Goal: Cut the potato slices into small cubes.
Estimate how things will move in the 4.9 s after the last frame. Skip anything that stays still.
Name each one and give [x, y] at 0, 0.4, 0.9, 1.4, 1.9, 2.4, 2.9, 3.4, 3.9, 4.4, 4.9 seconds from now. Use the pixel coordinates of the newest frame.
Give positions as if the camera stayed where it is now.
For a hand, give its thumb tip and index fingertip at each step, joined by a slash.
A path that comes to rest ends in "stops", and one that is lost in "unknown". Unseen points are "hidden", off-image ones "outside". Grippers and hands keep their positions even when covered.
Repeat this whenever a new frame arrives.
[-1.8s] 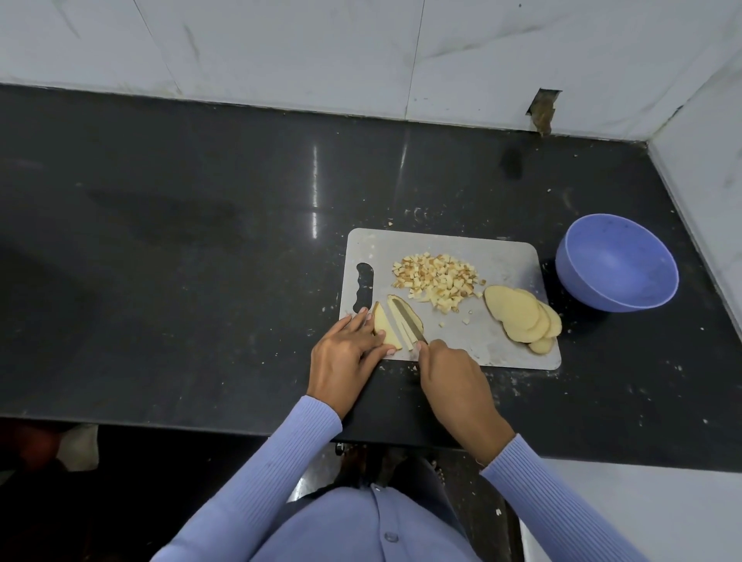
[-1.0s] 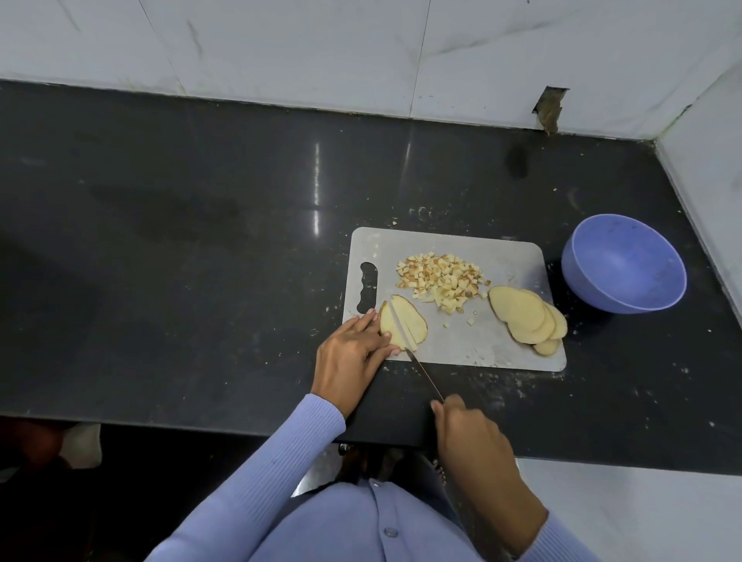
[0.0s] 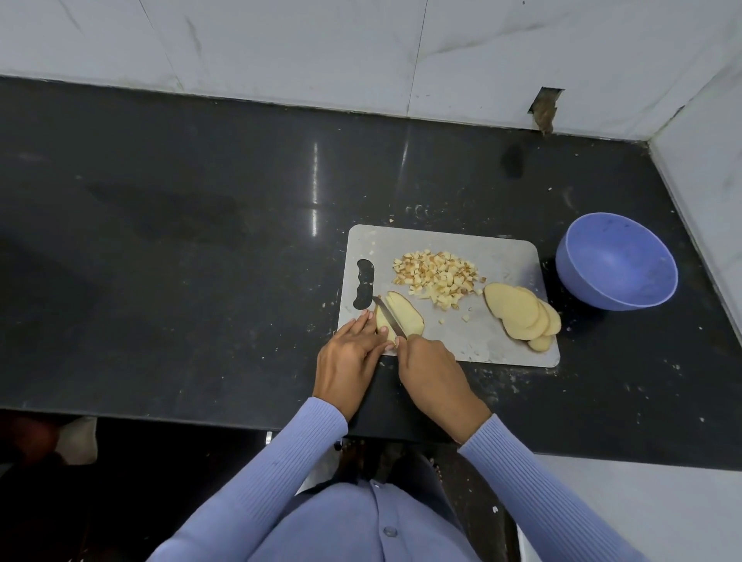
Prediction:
yellow-handled knife: [401, 334] [430, 379] [408, 341] [399, 341] [427, 375] [405, 344] [401, 344] [402, 343] [420, 362] [446, 380] [487, 365]
left hand: [381, 349]/[385, 333] [384, 347]/[386, 336] [385, 345]/[379, 325] [381, 342]/[380, 329] [382, 342]/[379, 332] [384, 341]/[380, 328] [383, 336]/[383, 328] [384, 328]/[382, 326] [386, 328]/[383, 330] [384, 329]/[383, 325] [384, 323]/[410, 311]
right hand: [397, 335]/[402, 355] [430, 379]/[438, 401] [408, 340]/[414, 365] [397, 339]/[405, 351] [427, 375]/[436, 398] [403, 345]/[414, 370] [399, 346]/[410, 366] [401, 346]/[413, 351] [411, 359]/[423, 363] [442, 383]/[456, 401] [484, 377]/[487, 406]

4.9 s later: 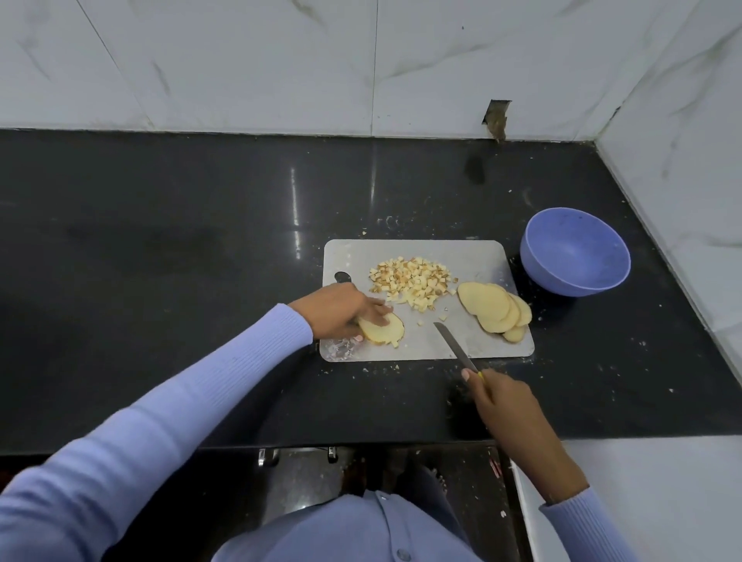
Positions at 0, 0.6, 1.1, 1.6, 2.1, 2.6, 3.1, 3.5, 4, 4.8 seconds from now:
yellow-handled knife: [465, 359] [453, 342] [423, 307] [427, 304] [424, 305] [415, 302] [420, 301] [420, 301] [413, 299] [412, 334]
left hand: [365, 330]/[389, 316] [381, 346]/[378, 316] [356, 344]/[364, 329] [377, 347]/[381, 321] [378, 344]/[386, 324] [354, 338]/[370, 327] [359, 345]/[356, 330] [365, 350]/[350, 346] [357, 346]/[357, 335] [388, 341]/[383, 326]
right hand: [464, 371]/[470, 399] [436, 360]/[460, 379] [394, 347]/[409, 329] [406, 339]/[414, 326] [399, 341]/[413, 329] [397, 342]/[405, 322] [396, 341]/[407, 319] [393, 338]/[408, 320] [397, 334]/[407, 318] [410, 335]/[419, 347]

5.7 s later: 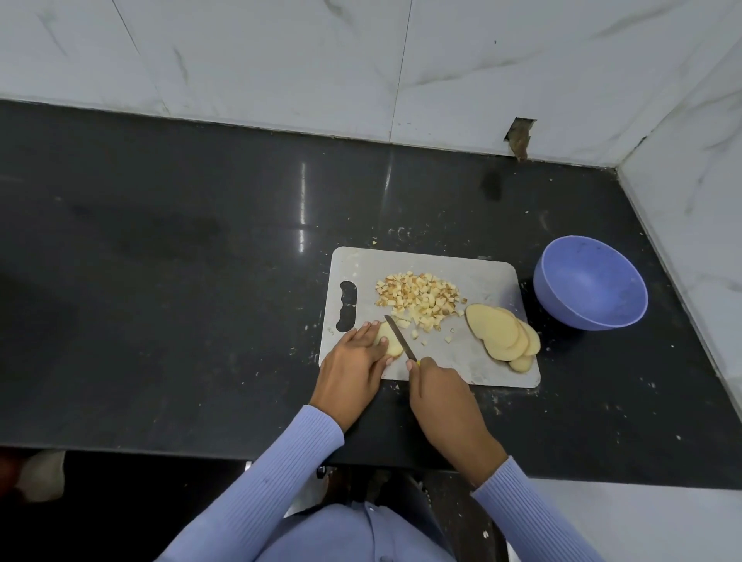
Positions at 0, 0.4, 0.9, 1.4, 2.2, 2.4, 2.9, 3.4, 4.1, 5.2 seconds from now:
yellow-handled knife: [410, 355] [423, 386] [428, 367] [404, 356] [428, 392] [428, 373] [410, 363] [404, 356] [423, 391] [410, 366]
left hand: [383, 358]/[382, 343] [384, 358]/[383, 345] [384, 357]/[383, 338] [380, 362]/[381, 346] [381, 359]/[382, 350] [382, 359]/[382, 349] [382, 360]/[380, 350] [380, 363]/[378, 353] [379, 363]/[379, 360] [377, 362]/[377, 352]
right hand: [408, 355]/[415, 375] [420, 389]/[430, 406] [426, 369]/[433, 392] [401, 356]/[410, 370] [426, 396]/[436, 414] [425, 375]/[432, 397] [406, 365]/[416, 385] [401, 357]/[411, 379] [421, 393]/[431, 414] [408, 370]/[418, 395]

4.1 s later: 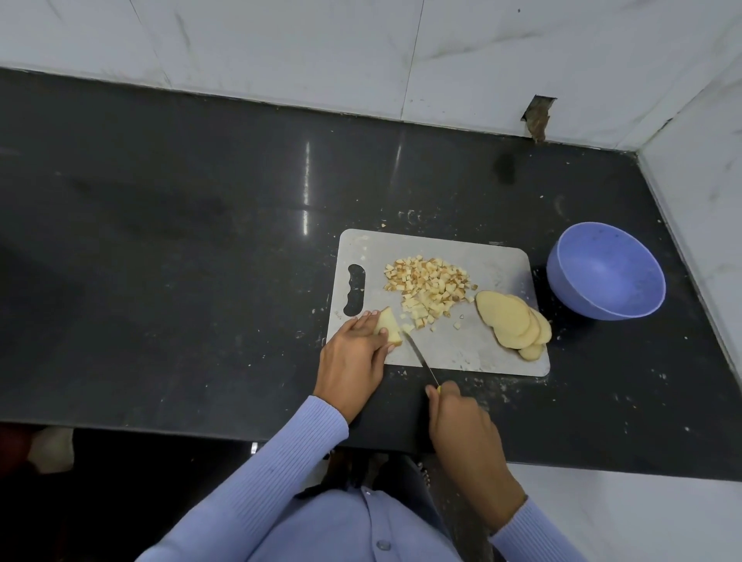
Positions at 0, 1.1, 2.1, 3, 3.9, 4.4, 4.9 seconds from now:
yellow-handled knife: [432, 378] [420, 353] [403, 346] [431, 385] [412, 354] [426, 359] [399, 347]
right hand: [430, 380]/[440, 401] [417, 357]/[426, 382] [400, 346]/[407, 362] [428, 388]/[438, 407] [411, 354]/[419, 377] [422, 360]/[429, 382] [394, 346]/[403, 359]

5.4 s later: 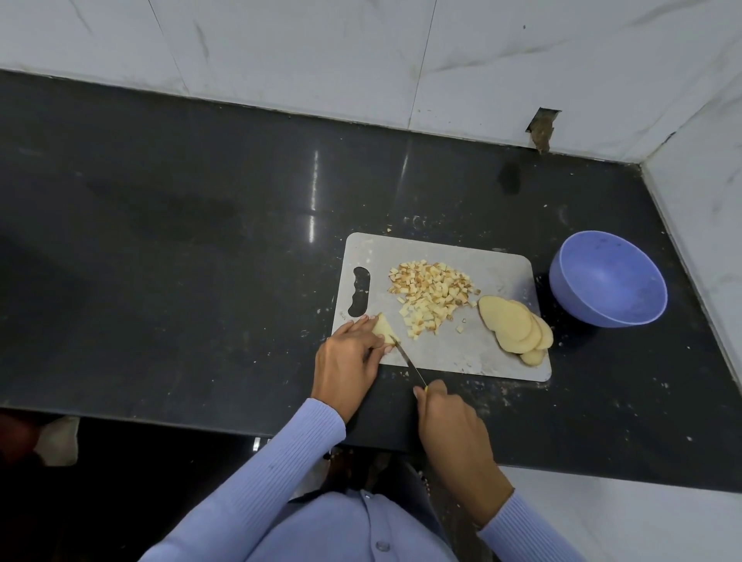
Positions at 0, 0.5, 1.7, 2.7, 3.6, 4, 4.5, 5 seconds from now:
yellow-handled knife: [421, 380] [421, 369] [417, 388] [433, 378] [399, 357] [394, 357] [399, 366] [449, 372]
left hand: [382, 350]/[381, 348] [384, 352]/[381, 348] [378, 352]/[377, 348] [385, 350]/[378, 355] [371, 352]/[372, 341] [369, 351]/[373, 344] [371, 354]/[372, 348] [376, 356]/[368, 324]
right hand: [417, 380]/[425, 396] [419, 369]/[427, 386] [415, 389]/[425, 406] [429, 379]/[439, 401] [396, 361]/[406, 364] [391, 360]/[403, 371] [399, 373]/[410, 381] [446, 377]/[457, 397]

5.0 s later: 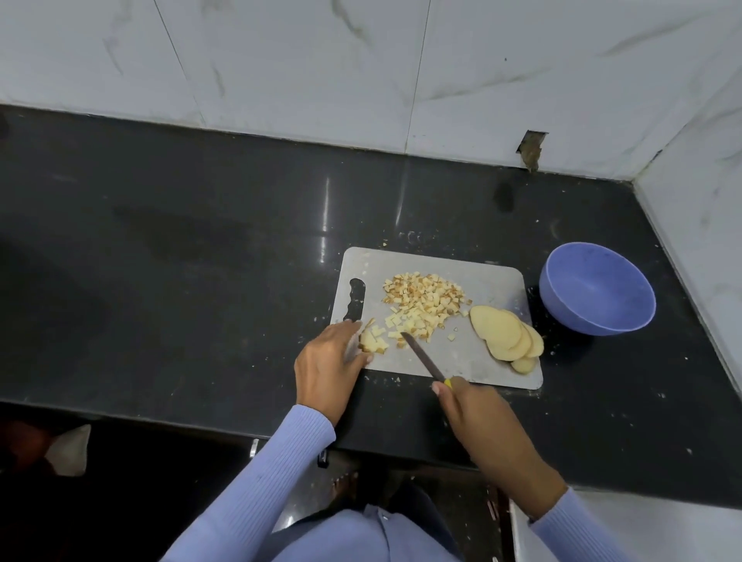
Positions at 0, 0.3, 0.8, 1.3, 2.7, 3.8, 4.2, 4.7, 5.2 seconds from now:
yellow-handled knife: [437, 374] [458, 348] [450, 335] [461, 313] [507, 278] [549, 305] [460, 337] [438, 348] [426, 343]
potato slice: [372, 340] [374, 338] [374, 338] [404, 314] hidden hidden hidden hidden hidden
potato slice: [496, 326] [496, 326] [496, 326] [496, 326] [485, 325] [482, 326] [373, 320] [368, 347] [369, 351]
left hand: [368, 360]/[360, 330] [375, 356]/[366, 303] [383, 349]/[371, 314] [401, 319]/[400, 305] [435, 298]/[439, 290] [485, 326]/[484, 312] [380, 321]/[375, 313] [372, 342]/[353, 332] [371, 373]/[373, 334]
right hand: [433, 379]/[445, 400] [453, 351]/[472, 384] [450, 337]/[470, 369] [442, 320]/[463, 342] [485, 303]/[490, 304] [527, 326]/[548, 339] [466, 346]/[474, 364] [442, 361]/[444, 360] [425, 348]/[434, 358]

